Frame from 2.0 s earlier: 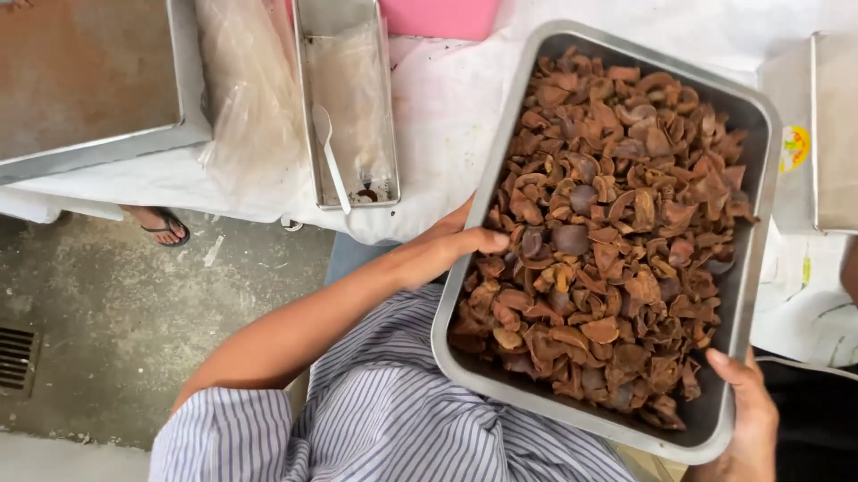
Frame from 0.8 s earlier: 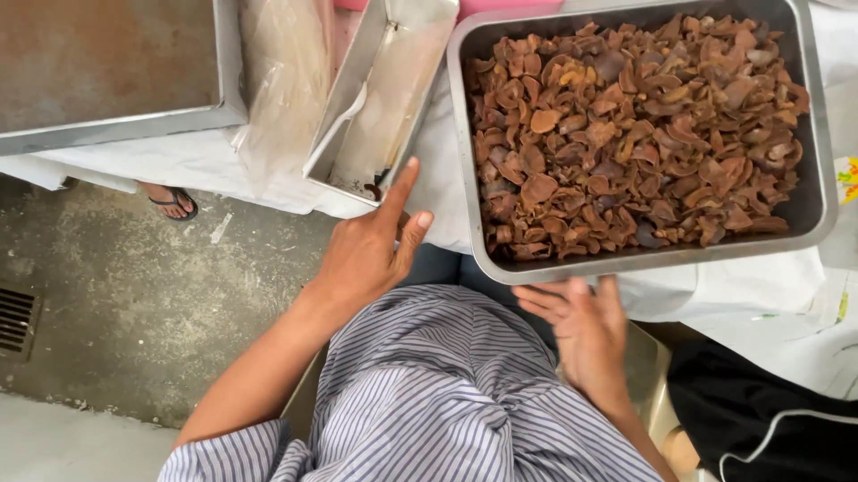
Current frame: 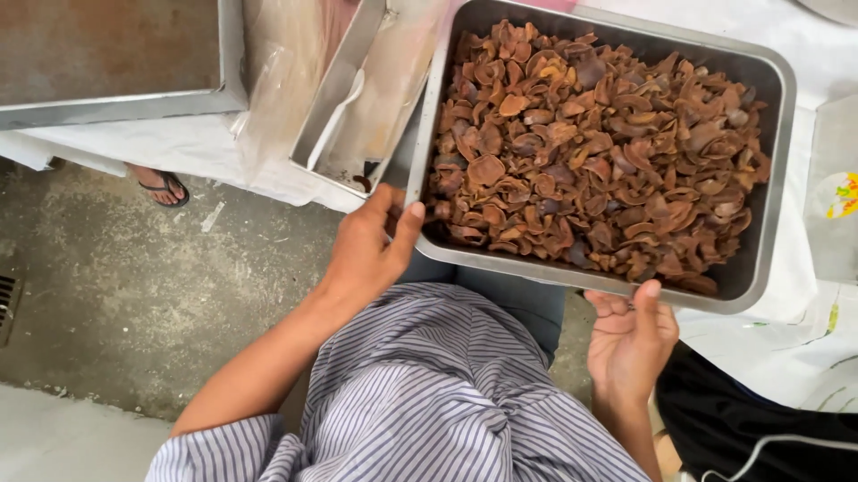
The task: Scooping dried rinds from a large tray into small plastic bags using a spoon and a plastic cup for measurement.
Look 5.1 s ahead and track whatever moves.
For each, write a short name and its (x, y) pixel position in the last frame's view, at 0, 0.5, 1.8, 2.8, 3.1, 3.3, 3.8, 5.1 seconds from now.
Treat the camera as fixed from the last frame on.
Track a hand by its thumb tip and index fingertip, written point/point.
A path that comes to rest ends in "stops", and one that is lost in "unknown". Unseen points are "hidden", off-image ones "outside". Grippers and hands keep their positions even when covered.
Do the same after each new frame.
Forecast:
large steel tray of dried rinds: (599, 150) (589, 153) (588, 153) (581, 154) (585, 154) stops
stack of clear plastic bags: (282, 83) (282, 83) (282, 83) (282, 83) (280, 62) (262, 67) (261, 70) (272, 40)
large tarnished baking pan: (115, 56) (115, 56) (49, 59) (155, 45) (114, 36) stops
left hand: (419, 208)/(410, 222) (244, 149)/(251, 148) (202, 147)/(211, 96) (252, 93)/(246, 50) (229, 86)/(234, 90) (243, 75)/(235, 130) (243, 62)/(201, 21) outside
right hand: (651, 285)/(635, 305) (629, 294)/(611, 312) (626, 297)/(610, 326) (621, 300)/(600, 325) (624, 299)/(608, 328) (626, 300)/(608, 323) (625, 299)/(612, 330) (623, 297)/(618, 341)

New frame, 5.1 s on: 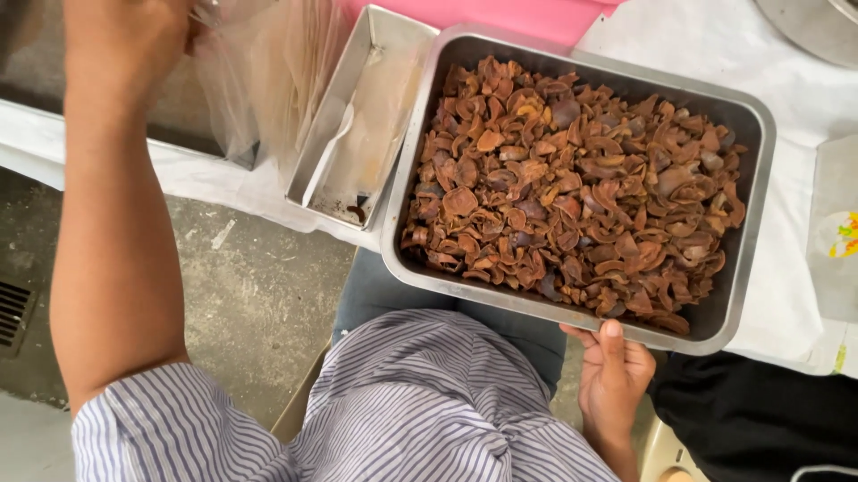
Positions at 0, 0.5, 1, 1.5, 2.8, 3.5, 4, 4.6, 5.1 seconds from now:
white plastic spoon: (330, 150) (330, 150) (330, 150) (330, 150) (330, 150) (330, 150) (340, 131) (453, 198) (467, 229)
stack of clear plastic bags: (275, 78) (281, 86) (281, 86) (278, 83) (299, 91) (268, 96) (203, 98) (299, 121) (373, 108)
left hand: outside (218, 116)/(220, 104) (228, 121)/(230, 120) (204, 153)/(131, 53) (322, 55)/(278, 25) (221, 59)/(181, 64) (173, 51)/(166, 79) (289, 90)/(265, 96) (388, 92)/(350, 27)
right hand: (612, 326)/(607, 371) (615, 326)/(608, 368) (608, 329)/(601, 369) (611, 328)/(604, 369) (614, 328)/(610, 377) (544, 424)/(510, 401) (334, 200)/(313, 177) (455, 228)/(446, 209) (470, 258)/(464, 235)

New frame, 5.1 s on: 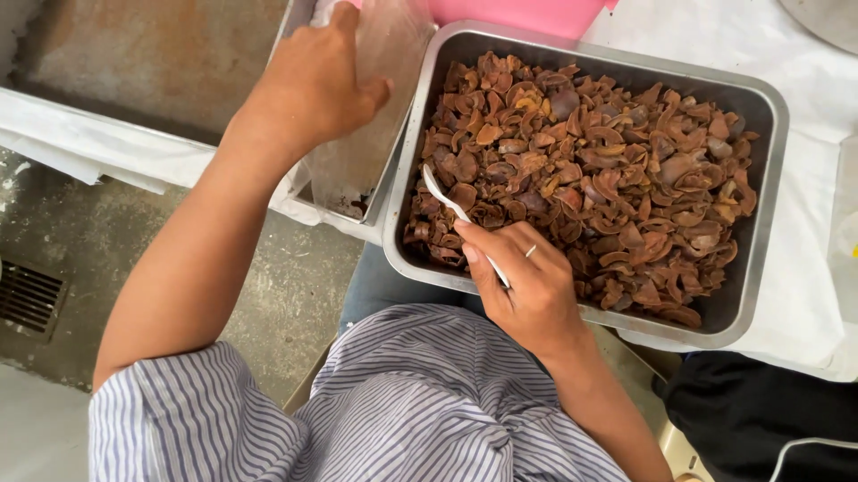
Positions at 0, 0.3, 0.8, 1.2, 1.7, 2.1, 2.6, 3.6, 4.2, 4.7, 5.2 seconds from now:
narrow metal loaf tin: (365, 141) (365, 141) (365, 141) (365, 141) (365, 141) (365, 141) (365, 141) (365, 141) (363, 110) (355, 121) (331, 113)
white plastic spoon: (463, 220) (466, 236) (465, 241) (463, 240) (462, 239) (462, 239) (463, 235) (552, 227) (543, 232) stops
stack of clear plastic bags: (373, 100) (373, 93) (369, 95) (383, 101) (377, 87) (305, 95) stops
small clear zip bag: hidden hidden hidden hidden hidden hidden (296, 132) (371, 229) (287, 226) (282, 246) (229, 249)
left hand: (387, 84)/(348, 21) (433, 87)/(391, 3) (334, 5)/(368, 26) (320, 134)/(286, 51) (359, 146)/(346, 109) (371, 152)/(256, 64) (293, 78)/(280, 97) (335, 124)/(347, 101) (354, 122)/(369, 77) (372, 174)/(367, 151) (331, 159)/(323, 146)
right hand: (467, 248)/(461, 225) (476, 271)/(470, 254) (472, 272)/(469, 257) (472, 273)/(466, 258) (474, 272)/(466, 257) (472, 270)/(464, 256) (471, 266)/(468, 252) (555, 276)/(558, 251) (545, 273)/(546, 252) stops

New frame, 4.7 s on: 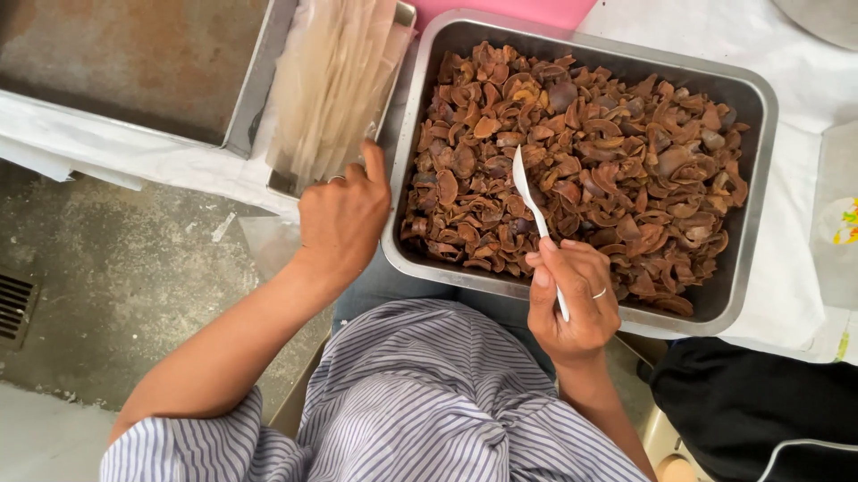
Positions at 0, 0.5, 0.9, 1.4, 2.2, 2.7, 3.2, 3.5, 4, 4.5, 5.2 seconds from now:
narrow metal loaf tin: (346, 114) (321, 105) stops
white plastic spoon: (540, 228) (538, 229) (613, 222) (600, 121) (579, 120) (593, 134) (561, 101) (572, 120) (561, 98) (470, 107) (491, 120)
small clear zip bag: (272, 244) (218, 249) (439, 255) (537, 249) (674, 183) (638, 139) (609, 155) (594, 164) (608, 160) (639, 125) (634, 116)
left hand: (363, 169)/(359, 144) (321, 154)/(313, 140) (440, 175)/(439, 155) (645, 135)/(621, 161) (623, 142)/(646, 86) (635, 153)/(591, 161) (587, 137)/(599, 140) (592, 179)/(597, 169) (594, 140)/(582, 109) (452, 141)/(453, 89) (488, 129)/(473, 141)
right hand: (542, 269)/(543, 249) (542, 273)/(542, 250) (603, 281)/(609, 258) (576, 239)/(582, 197) (752, 164)/(733, 160) (548, 147)/(734, 86) (520, 188)/(709, 93) (505, 211)/(688, 98) (539, 180)/(628, 110) (572, 168)/(667, 77) (565, 142)/(666, 76)

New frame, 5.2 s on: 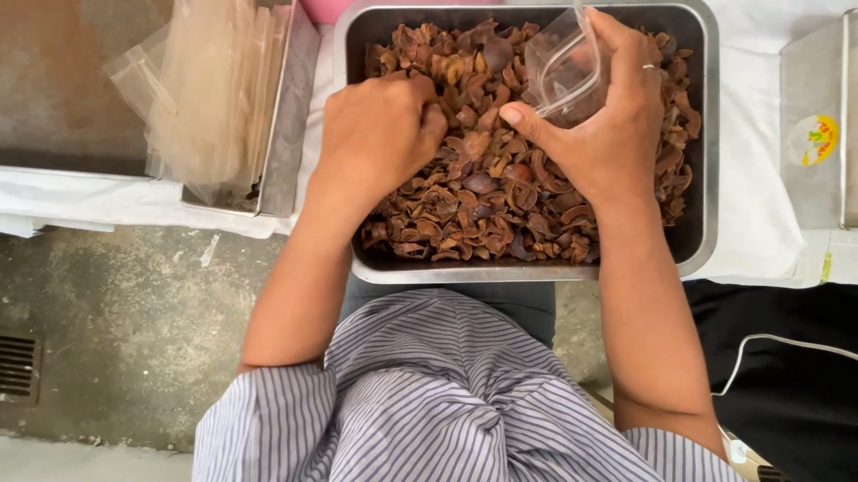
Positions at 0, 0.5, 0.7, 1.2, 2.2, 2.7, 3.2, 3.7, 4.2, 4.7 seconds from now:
white plastic spoon: (420, 99) (438, 105) (425, 104) (537, 63) (372, 169) (357, 161) (357, 144) (362, 148) (445, 138) (430, 141)
small clear zip bag: (566, 70) (570, 80) (557, 85) (574, 84) (634, 59) (657, 37) (676, 19) (624, 71) (623, 74) (590, 97)
left hand: (426, 109)/(415, 124) (408, 106)/(402, 117) (392, 102)/(386, 125) (486, 55)/(493, 86) (372, 199)/(357, 186) (363, 187)/(349, 174) (360, 172)/(351, 161) (352, 151)/(336, 178) (438, 142)/(429, 152) (426, 136)/(418, 156)
right hand: (502, 109)/(589, 22) (512, 126)/(586, 32) (503, 143)/(573, 36) (508, 114)/(590, 31) (551, 93)/outside unknown

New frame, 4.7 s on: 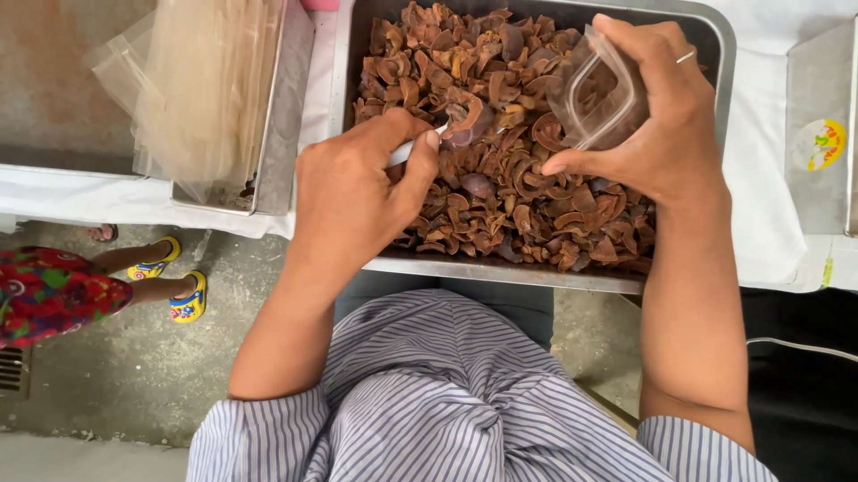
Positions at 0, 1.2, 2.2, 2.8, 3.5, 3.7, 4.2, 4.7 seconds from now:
white plastic spoon: (432, 138) (476, 96) (432, 99) (489, 97) (566, 131) (532, 128) (386, 124) (451, 124)
small clear zip bag: (598, 94) (613, 91) (602, 90) (587, 96) (597, 118) (601, 114) (617, 96) (611, 93)
left hand: (428, 133)/(419, 153) (456, 99)/(433, 138) (423, 95)/(417, 110) (472, 95)/(467, 118) (517, 127)/(536, 137) (483, 130)/(508, 132) (380, 127)/(365, 146) (453, 120)/(454, 129)
right hand: (547, 180)/(602, 28) (551, 124)/(618, 34) (542, 151)/(605, 32) (530, 164)/(590, 33) (546, 121)/(593, 69) (531, 154)/(602, 54) (554, 115)/(629, 33) (541, 137)/(624, 29)

